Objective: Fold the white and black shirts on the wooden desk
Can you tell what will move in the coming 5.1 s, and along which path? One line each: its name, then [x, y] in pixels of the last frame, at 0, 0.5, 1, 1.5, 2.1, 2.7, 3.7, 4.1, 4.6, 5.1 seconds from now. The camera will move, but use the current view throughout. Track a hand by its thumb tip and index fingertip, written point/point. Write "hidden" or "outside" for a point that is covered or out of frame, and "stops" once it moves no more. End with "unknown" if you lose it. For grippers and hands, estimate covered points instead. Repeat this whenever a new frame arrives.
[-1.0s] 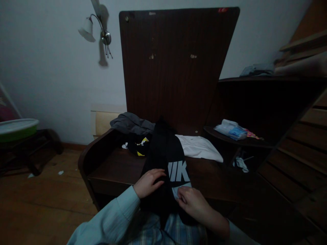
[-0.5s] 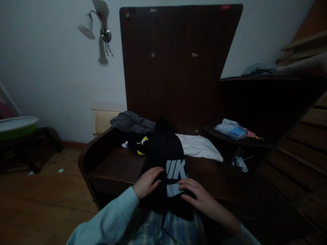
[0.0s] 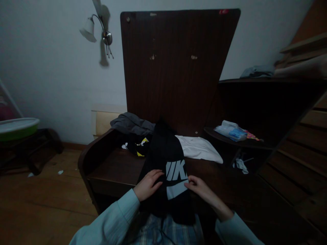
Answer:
left hand: [161, 183]/[166, 175] [154, 168]/[157, 166] [159, 184]/[163, 177] [164, 187]/[165, 187] [164, 189]/[167, 189] [165, 187]/[164, 185] [165, 178]/[165, 182] [166, 186]/[171, 183] stops
right hand: [183, 185]/[186, 187] [189, 191]/[186, 184] [190, 200]/[194, 203] [171, 180]/[176, 185] [169, 173]/[171, 178] [165, 171]/[169, 176] [167, 170]/[168, 174] [168, 173]/[166, 175] [167, 161]/[167, 162] [168, 159]/[167, 161]

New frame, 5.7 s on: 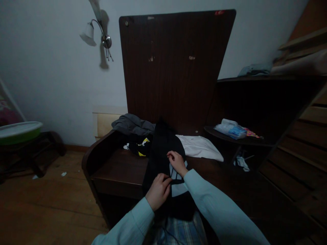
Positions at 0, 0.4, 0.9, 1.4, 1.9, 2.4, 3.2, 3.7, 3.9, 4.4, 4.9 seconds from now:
black Nike T-shirt: [164, 169] [164, 170] [164, 169] [167, 171] [168, 174] [171, 161] [170, 153] [168, 152] [168, 152] [169, 155] [171, 171]
left hand: [169, 186]/[175, 180] [168, 186]/[175, 180] [168, 186]/[174, 179] [138, 197]/[150, 187] [143, 191]/[153, 185] [153, 166]/[155, 168] [155, 151]/[158, 147] [153, 152]/[152, 144] [149, 158]/[149, 153] [152, 171]/[154, 168] [154, 180]/[157, 176]
right hand: [170, 156]/[167, 156] [169, 157]/[165, 154] [170, 159]/[165, 156] [203, 203]/[191, 188] [201, 202]/[185, 190] [190, 173]/[187, 175] [186, 154]/[186, 152] [187, 151]/[191, 154] [193, 156]/[193, 162] [190, 169]/[191, 173] [195, 175]/[195, 174]

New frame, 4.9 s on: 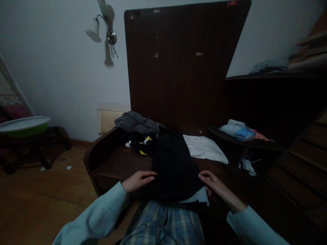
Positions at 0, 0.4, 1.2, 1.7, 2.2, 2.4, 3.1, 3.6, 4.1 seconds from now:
black Nike T-shirt: [173, 171] [174, 171] [176, 172] [175, 176] [175, 177] [177, 192] [176, 162] stops
left hand: [154, 179]/[158, 176] [157, 163]/[159, 157] [151, 194]/[152, 186] [151, 198]/[152, 193] [151, 197]/[144, 199] [151, 211]/[152, 207] [160, 145]/[158, 149] [157, 145]/[157, 145] [156, 151]/[155, 147]
right hand: [197, 177]/[198, 175] [195, 171]/[193, 168] [206, 203]/[206, 207] [203, 204]/[212, 209] [204, 211]/[212, 215] [217, 225]/[219, 225] [193, 150]/[195, 153] [196, 152]/[194, 152] [197, 156]/[198, 156]

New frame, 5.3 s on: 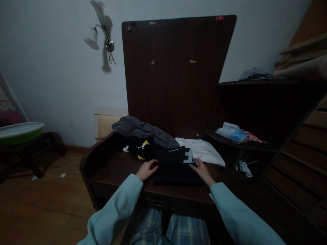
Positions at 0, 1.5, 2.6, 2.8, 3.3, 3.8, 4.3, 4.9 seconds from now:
black Nike T-shirt: [175, 166] [174, 186] [174, 182] stops
left hand: [158, 167]/[159, 163] [161, 163]/[161, 162] [155, 157]/[154, 155] [154, 157]/[152, 154] [151, 159]/[152, 157] [152, 161]/[155, 163] [153, 162]/[157, 162] [152, 162]/[156, 161]
right hand: [189, 164]/[192, 161] [185, 165]/[186, 163] [187, 160]/[190, 160] [187, 162]/[189, 161] [185, 159]/[192, 163] [189, 156]/[190, 163] [187, 159]/[190, 164] [186, 159]/[189, 163]

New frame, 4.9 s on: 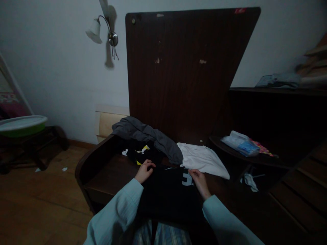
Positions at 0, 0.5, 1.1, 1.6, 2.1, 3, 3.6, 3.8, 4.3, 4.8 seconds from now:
black Nike T-shirt: [170, 195] [169, 188] [170, 188] [170, 188] [169, 188] [169, 185] [170, 186] stops
left hand: [151, 170]/[156, 168] [150, 168]/[154, 163] [151, 165]/[155, 162] [151, 164]/[154, 162] [150, 164]/[154, 160] [151, 163]/[152, 153] [152, 200]/[155, 192] [150, 198]/[153, 191] [154, 206]/[155, 188] [152, 209]/[152, 191]
right hand: [188, 170]/[190, 174] [185, 174]/[188, 170] [186, 172]/[188, 170] [186, 172]/[187, 170] [187, 173]/[189, 170] [184, 175]/[185, 165] [184, 174]/[184, 169] [186, 175]/[187, 169] [200, 201]/[197, 192] [198, 211]/[195, 196]

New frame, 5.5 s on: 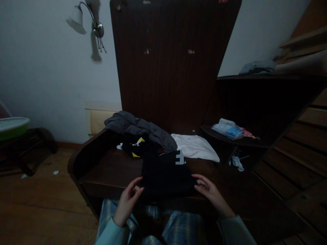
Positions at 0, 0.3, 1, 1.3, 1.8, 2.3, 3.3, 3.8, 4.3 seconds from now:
left hand: [144, 187]/[143, 178] [144, 185]/[145, 182] [140, 184]/[144, 178] [140, 183]/[141, 178] [144, 196]/[137, 172] [143, 193]/[138, 174] [144, 191]/[139, 176] [142, 192]/[137, 175] [141, 186]/[141, 180]
right hand: [195, 185]/[192, 177] [194, 184]/[192, 180] [190, 182]/[192, 180] [191, 180]/[191, 183] [187, 186]/[188, 182] [185, 183]/[187, 181] [186, 186]/[188, 188] [187, 187]/[186, 186] [188, 190]/[187, 187]

